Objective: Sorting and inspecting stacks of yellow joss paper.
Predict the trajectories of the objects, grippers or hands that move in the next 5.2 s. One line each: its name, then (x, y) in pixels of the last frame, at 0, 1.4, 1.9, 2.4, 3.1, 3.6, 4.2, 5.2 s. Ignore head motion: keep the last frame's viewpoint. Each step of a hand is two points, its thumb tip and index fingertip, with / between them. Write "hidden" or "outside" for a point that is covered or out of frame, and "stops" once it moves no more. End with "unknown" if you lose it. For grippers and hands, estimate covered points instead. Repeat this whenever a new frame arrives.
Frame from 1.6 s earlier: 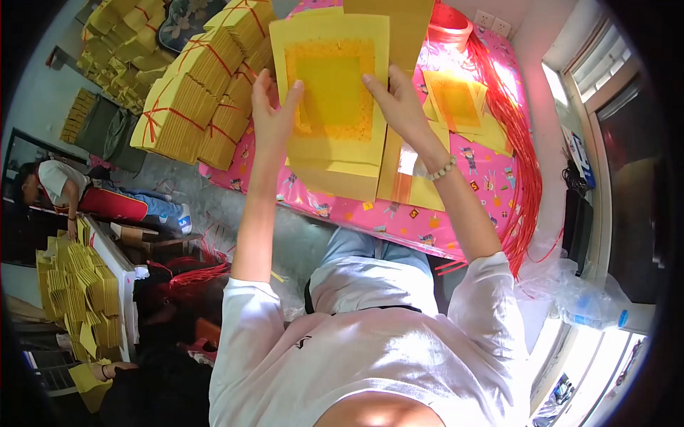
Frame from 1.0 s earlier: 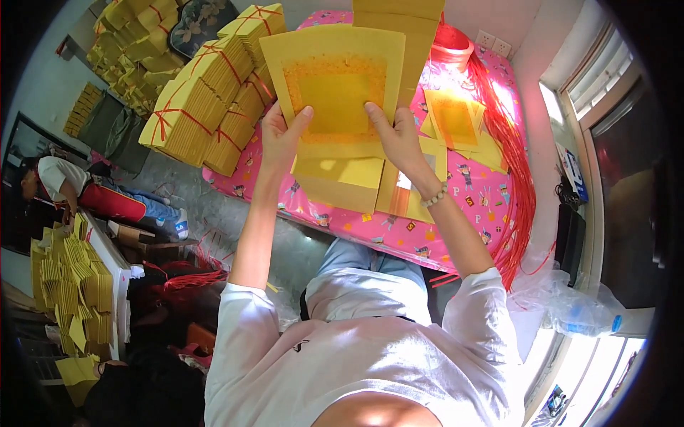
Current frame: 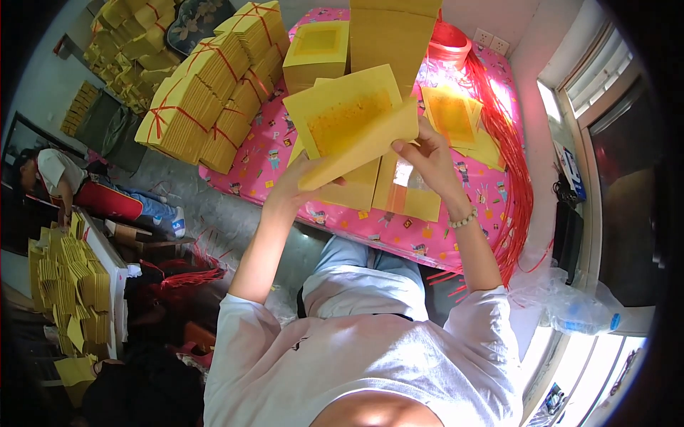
sheaf of yellow joss paper with gold foil: (351, 126) (360, 109) (362, 109) (367, 113) (375, 119) (384, 123) (379, 126) (379, 154)
left hand: (338, 159)/(343, 143) (348, 120)/(342, 99) (350, 115)/(343, 91) (354, 109)/(351, 89) (367, 112)/(367, 99) (368, 125)/(362, 104) (370, 110)/(376, 107) (362, 145)/(361, 122)
right hand: (394, 150)/(390, 128) (370, 119)/(374, 93) (370, 120)/(375, 93) (374, 111)/(376, 94) (385, 111)/(384, 97) (393, 127)/(394, 103) (390, 107)/(381, 107) (400, 132)/(393, 125)

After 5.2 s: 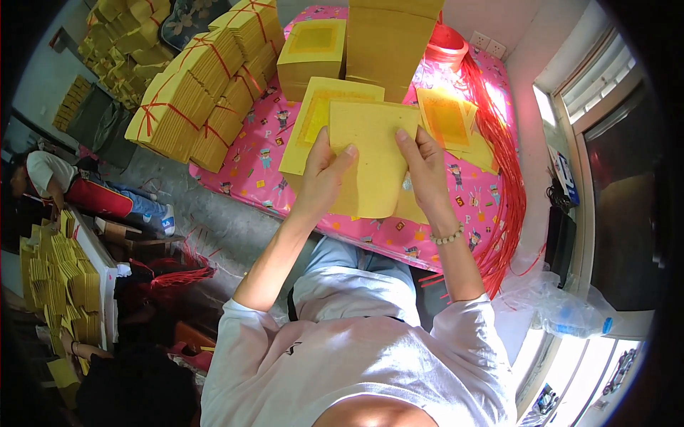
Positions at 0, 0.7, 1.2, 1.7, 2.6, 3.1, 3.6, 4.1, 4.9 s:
sheaf of yellow joss paper with gold foil: (373, 156) (355, 176) (350, 174) (346, 162) (327, 160) (321, 178) (331, 122) (330, 122) (301, 129)
left hand: (356, 147)/(355, 124) (339, 162)/(343, 138) (334, 158)/(341, 141) (330, 146)/(340, 137) (310, 147)/(314, 128) (304, 169)/(304, 142) (316, 123)/(313, 99) unknown
right hand: (395, 134)/(388, 126) (386, 156)/(378, 163) (373, 168)/(370, 176) (372, 179)/(365, 190) (360, 169)/(358, 182) (360, 138)/(356, 141) (365, 103)/(365, 78) (356, 118)/(354, 78) (331, 141)/(337, 153)

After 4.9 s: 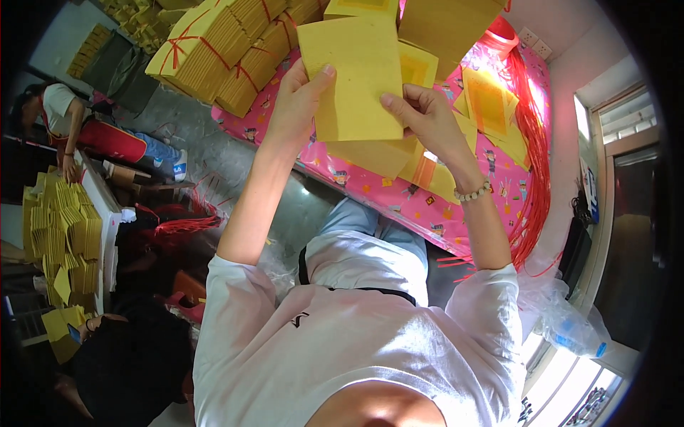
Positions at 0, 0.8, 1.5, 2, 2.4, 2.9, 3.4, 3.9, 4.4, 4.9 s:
sheaf of yellow joss paper with gold foil: (354, 79) (284, 119) (294, 121) (284, 116) stops
sheaf of yellow joss paper with gold foil: hidden (380, 83) (382, 87) (385, 86) (385, 85) (386, 79) (392, 83) (396, 81) stops
left hand: (331, 65)/(337, 52) (269, 121)/(268, 112) (288, 117)/(277, 102) (363, 138)/(366, 124) (363, 139)/(366, 124) (392, 133)/(390, 114) (390, 111)/(387, 105) (401, 96)/(392, 92) (396, 99)/(394, 95) (394, 98)/(393, 96)
right hand: (385, 98)/(386, 112) (398, 155)/(404, 133) (399, 141)/(402, 137) (398, 139)/(401, 135) (398, 138)/(401, 135) (399, 127)/(404, 119) (413, 102)/(426, 84) (389, 118)/(410, 81) (387, 124)/(413, 86) (387, 126)/(413, 87)

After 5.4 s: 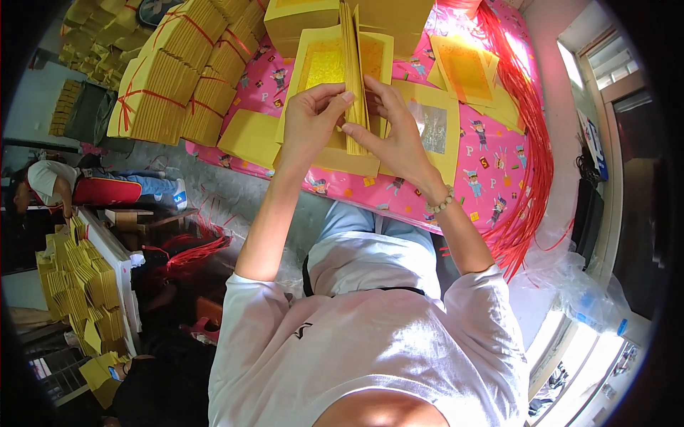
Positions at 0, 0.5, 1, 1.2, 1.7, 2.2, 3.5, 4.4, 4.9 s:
sheaf of yellow joss paper with gold foil: (353, 78) (352, 78) (353, 78) (353, 79) (353, 78) (354, 78) (353, 80) (329, 62) (334, 83)
left hand: (350, 94)/(351, 90) (349, 93)/(351, 88) (348, 94)/(351, 89) (348, 93)/(352, 89) (348, 94)/(353, 89) (347, 93)/(352, 89) (355, 98)/(351, 91) (279, 62)/(253, 51) (301, 81)/(302, 60)

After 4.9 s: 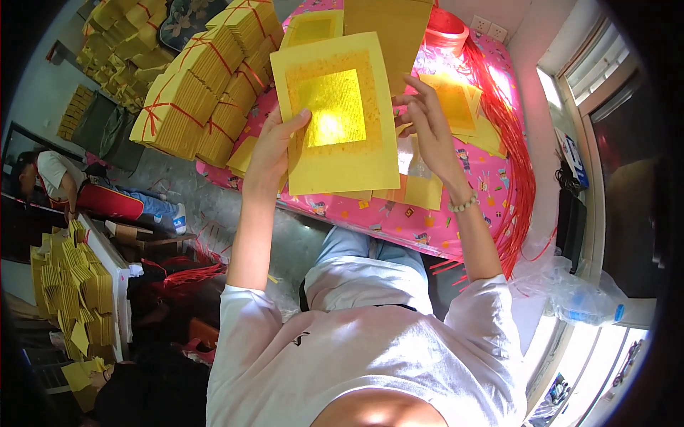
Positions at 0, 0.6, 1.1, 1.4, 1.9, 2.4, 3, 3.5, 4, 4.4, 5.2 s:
sheaf of yellow joss paper with gold foil: (336, 114) (355, 118) (355, 113) (348, 95) (355, 109) (366, 104) (373, 106) (385, 118) (384, 130) (390, 140) (378, 144)
left hand: (309, 111)/(310, 94) (328, 147)/(333, 119) (342, 119)/(342, 92) (339, 105)/(336, 82) (347, 115)/(341, 95) (357, 98)/(358, 87) (360, 98)/(364, 92) (371, 119)/(364, 99) (373, 131)/(368, 107) (376, 137)/(371, 113) (373, 140)/(369, 122)
right hand: (403, 111)/(400, 91) (396, 143)/(393, 125) (394, 119)/(396, 103) (380, 100)/(396, 57) (366, 125)/(371, 93) (377, 100)/(379, 87) (385, 102)/(384, 89) (393, 124)/(400, 99) (394, 136)/(397, 109) (416, 113)/(409, 97) (393, 108)/(382, 93)

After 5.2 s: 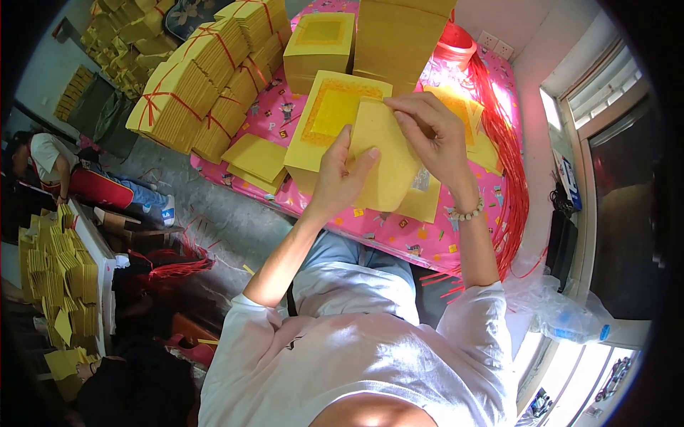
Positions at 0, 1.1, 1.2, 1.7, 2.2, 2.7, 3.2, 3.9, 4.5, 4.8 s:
sheaf of yellow joss paper with gold foil: (383, 155) (360, 123) (361, 123) (368, 122) (379, 148) (371, 174) (366, 172) (350, 169) (322, 166) (339, 197)
left hand: (377, 150)/(375, 131) (357, 119)/(351, 93) (357, 120)/(352, 94) (356, 117)/(354, 92) (367, 138)/(366, 119) (361, 161)/(363, 138) (353, 157)/(358, 138) (335, 157)/(337, 137) (304, 165)/(301, 144) (321, 190)/(316, 161)
right hand: (402, 120)/(393, 104) (370, 97)/(359, 81) (371, 98)/(361, 82) (397, 110)/(414, 79) (396, 141)/(393, 123) (414, 133)/(402, 137) (395, 162)/(384, 171) (372, 184)/(369, 201) (361, 202)/(360, 206) (363, 161)/(362, 168)

